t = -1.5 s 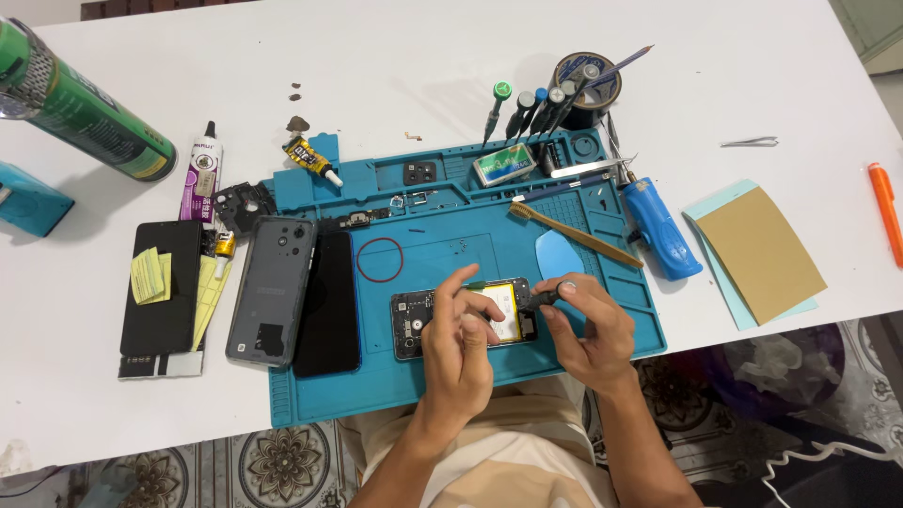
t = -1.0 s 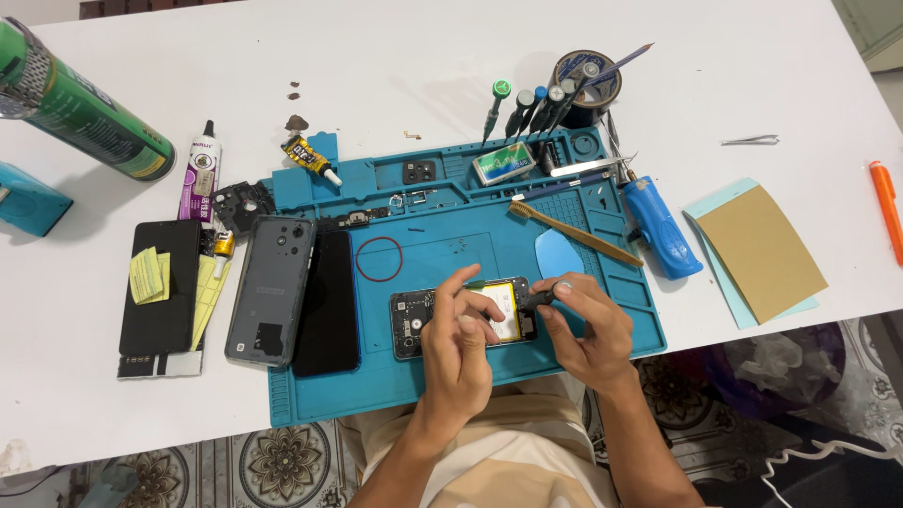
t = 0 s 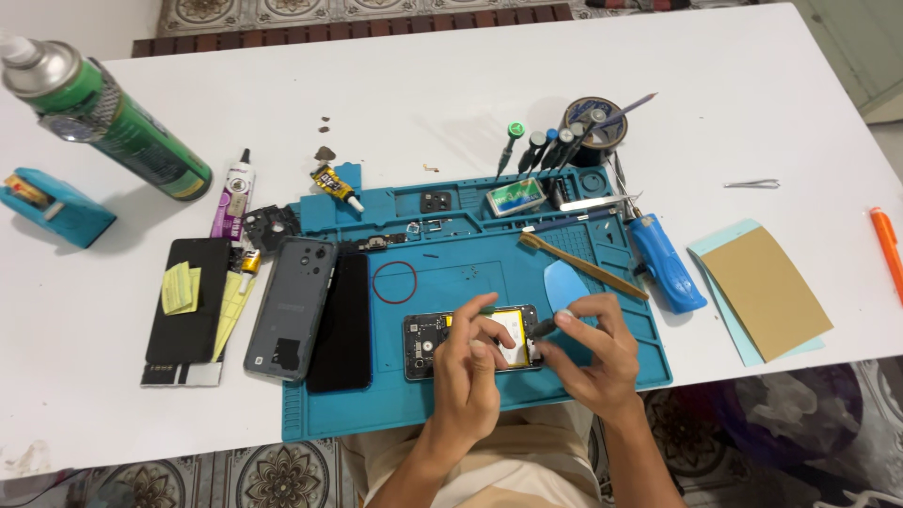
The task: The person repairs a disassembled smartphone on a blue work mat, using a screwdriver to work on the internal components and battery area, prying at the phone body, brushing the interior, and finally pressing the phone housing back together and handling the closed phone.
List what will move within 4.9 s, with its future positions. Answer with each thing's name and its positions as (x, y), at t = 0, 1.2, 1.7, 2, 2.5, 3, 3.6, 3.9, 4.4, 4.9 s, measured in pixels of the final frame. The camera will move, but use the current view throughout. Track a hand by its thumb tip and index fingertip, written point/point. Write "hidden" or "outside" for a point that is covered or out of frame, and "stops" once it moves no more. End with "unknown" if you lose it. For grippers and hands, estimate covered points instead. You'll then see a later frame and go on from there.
opened smartphone with exposed battery: (473, 343) (473, 343) (473, 343) (473, 343) (473, 343) (472, 340) (444, 315) (465, 318) (497, 329) (486, 336)
dark precision screwdriver: (545, 327) (545, 326) (548, 318) (547, 318) (548, 314) (549, 313) (601, 306) (587, 309) (565, 313) (544, 316)
left hand: (484, 338)/(493, 298) (492, 334)/(517, 311) (510, 329)/(513, 307) (484, 391)/(452, 306) (479, 377)/(449, 305) (489, 381)/(466, 305) (478, 335)/(433, 299) (469, 323)/(444, 290) (450, 344)/(418, 304) (451, 304)/(435, 278)
right hand: (535, 344)/(558, 312) (546, 340)/(555, 308) (544, 324)/(560, 296) (539, 329)/(559, 297) (541, 324)/(558, 291) (548, 328)/(562, 299) (603, 311)/(613, 284) (485, 390)/(515, 293) (529, 364)/(531, 290) (514, 359)/(522, 288)

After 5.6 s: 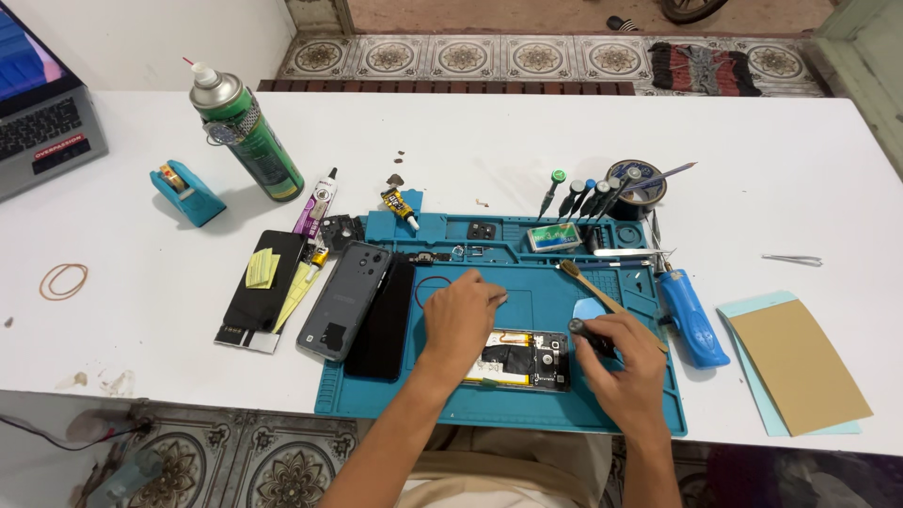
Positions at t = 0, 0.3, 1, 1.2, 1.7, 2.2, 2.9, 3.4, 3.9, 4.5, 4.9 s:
dark precision screwdriver: (594, 337) (609, 333) (610, 329) (613, 331) (594, 351) (557, 343) (550, 339) (606, 331) (592, 334) (583, 335) (585, 336)
left hand: (504, 298)/(502, 295) (505, 294)/(496, 297) (508, 299)/(497, 302) (502, 290)/(490, 294) (503, 316)/(511, 340) (498, 314)/(517, 329) (497, 315)/(513, 334) (486, 321)/(513, 318) (486, 330)/(507, 331) (504, 352)/(507, 344) (510, 334)/(500, 311)
right hand: (579, 336)/(587, 324) (591, 332)/(604, 324) (595, 330)/(607, 323) (599, 331)/(610, 321) (607, 356)/(648, 354) (564, 352)/(597, 347) (562, 348)/(591, 341) (619, 335)/(656, 329) (600, 330)/(616, 316) (586, 345)/(595, 321) (581, 346)/(601, 316)

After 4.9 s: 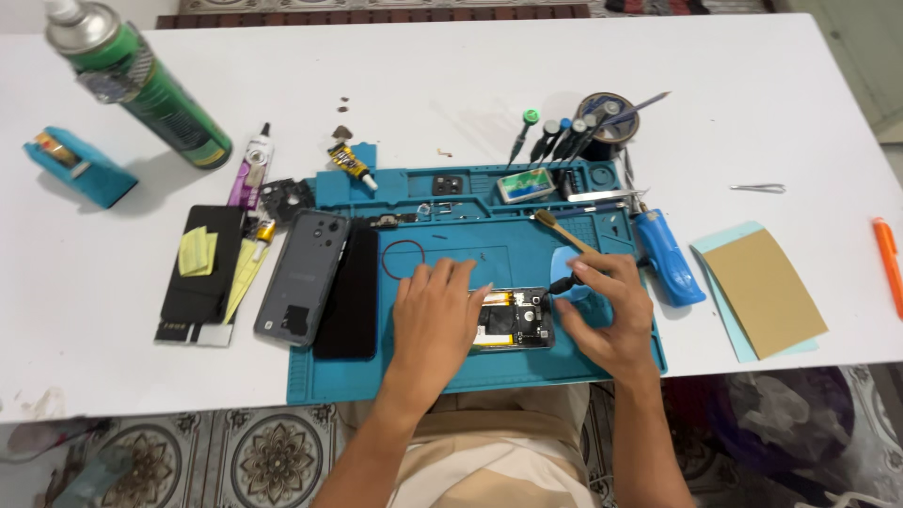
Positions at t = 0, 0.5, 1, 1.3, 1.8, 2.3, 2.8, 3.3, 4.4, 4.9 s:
left hand: (486, 291)/(472, 267) (472, 260)/(471, 252) (476, 261)/(472, 248) (480, 256)/(473, 252) (482, 258)/(472, 256) (478, 246)/(466, 249) (469, 250)/(462, 252) (461, 247)/(447, 253) (441, 257)/(435, 250) (464, 257)/(464, 292)

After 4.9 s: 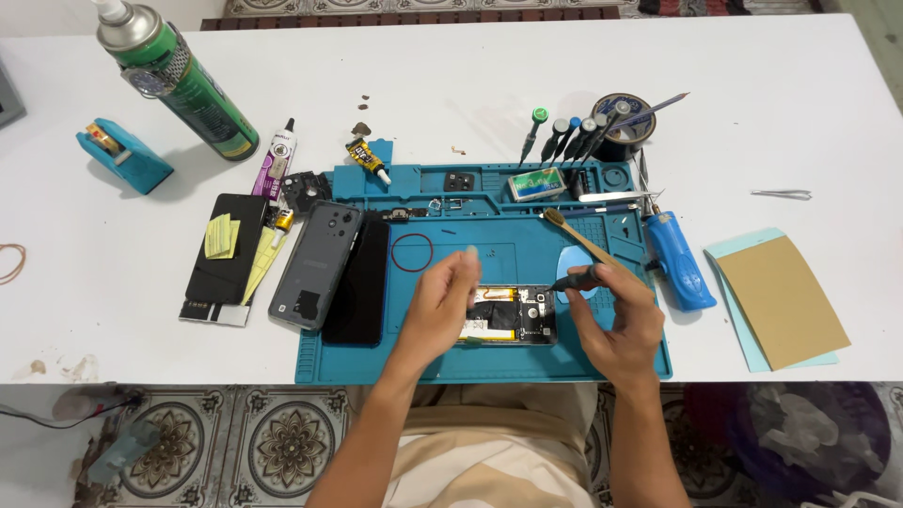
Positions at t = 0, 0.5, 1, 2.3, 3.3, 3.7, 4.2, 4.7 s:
dark precision screwdriver: (576, 281) (558, 293) (546, 290) (582, 336) (583, 337) (582, 338) stops
left hand: (474, 253)/(474, 288) (486, 275)/(497, 293) (488, 280)/(496, 295) (503, 315)/(522, 290) (506, 315)/(526, 297) (520, 314)/(527, 312) stops
right hand: (570, 291)/(603, 263) (557, 302)/(611, 290) (541, 301)/(591, 288) (571, 343)/(599, 324) (575, 346)/(609, 326) (574, 346)/(608, 325) (569, 349)/(600, 330) (564, 349)/(593, 329)

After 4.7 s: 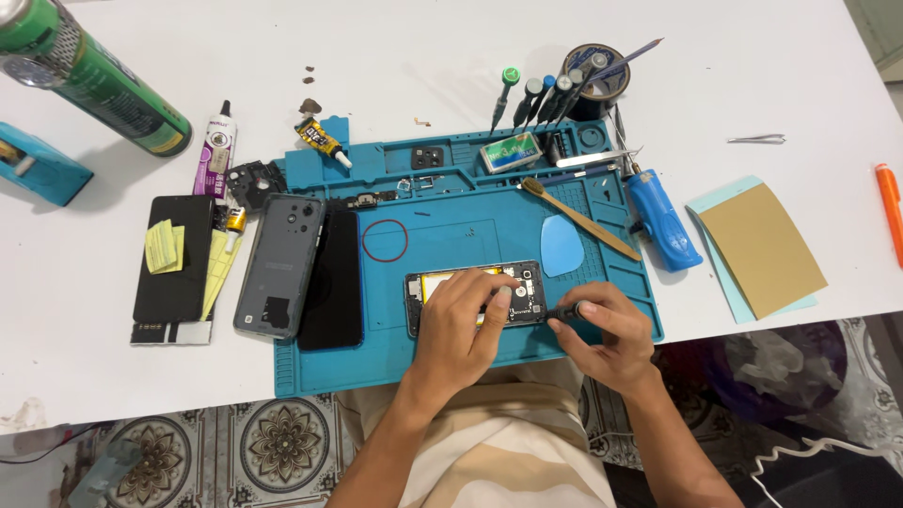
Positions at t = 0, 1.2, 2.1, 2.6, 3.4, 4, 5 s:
dark precision screwdriver: (564, 312) (559, 310) (559, 314) (560, 307) (549, 301) (549, 303) (616, 266)
left hand: (507, 290)/(512, 287) (510, 290)/(513, 286) (511, 293)/(513, 288) (515, 286)/(511, 278) (470, 234)/(467, 227) (469, 224)/(455, 226) (502, 254)/(514, 259)
right hand: (552, 319)/(582, 298) (554, 330)/(574, 298) (558, 334)/(578, 306) (557, 326)/(576, 296) (546, 322)/(561, 289) (544, 322)/(559, 291) (608, 270)/(674, 257)

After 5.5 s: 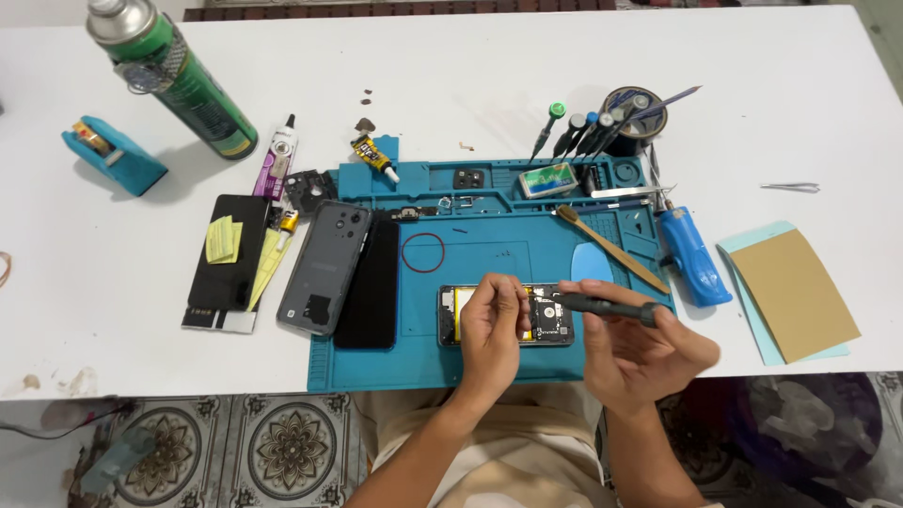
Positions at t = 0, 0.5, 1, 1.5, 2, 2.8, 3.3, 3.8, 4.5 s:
dark precision screwdriver: (600, 306) (580, 298) (626, 318) (596, 306) (587, 309) (608, 298) (605, 304) (612, 300) (601, 311)
left hand: (508, 282)/(522, 303) (515, 286)/(528, 305) (539, 322)/(529, 283) (522, 317)/(528, 304) (519, 313)/(528, 304) (574, 357)/(585, 348) unknown
right hand: (591, 313)/(657, 308) (573, 308)/(634, 300) (607, 323)/(672, 308) (591, 317)/(622, 292) (576, 317)/(606, 295) (597, 307)/(616, 275) (608, 301)/(628, 272) (617, 294)/(642, 268) (611, 314)/(631, 301)

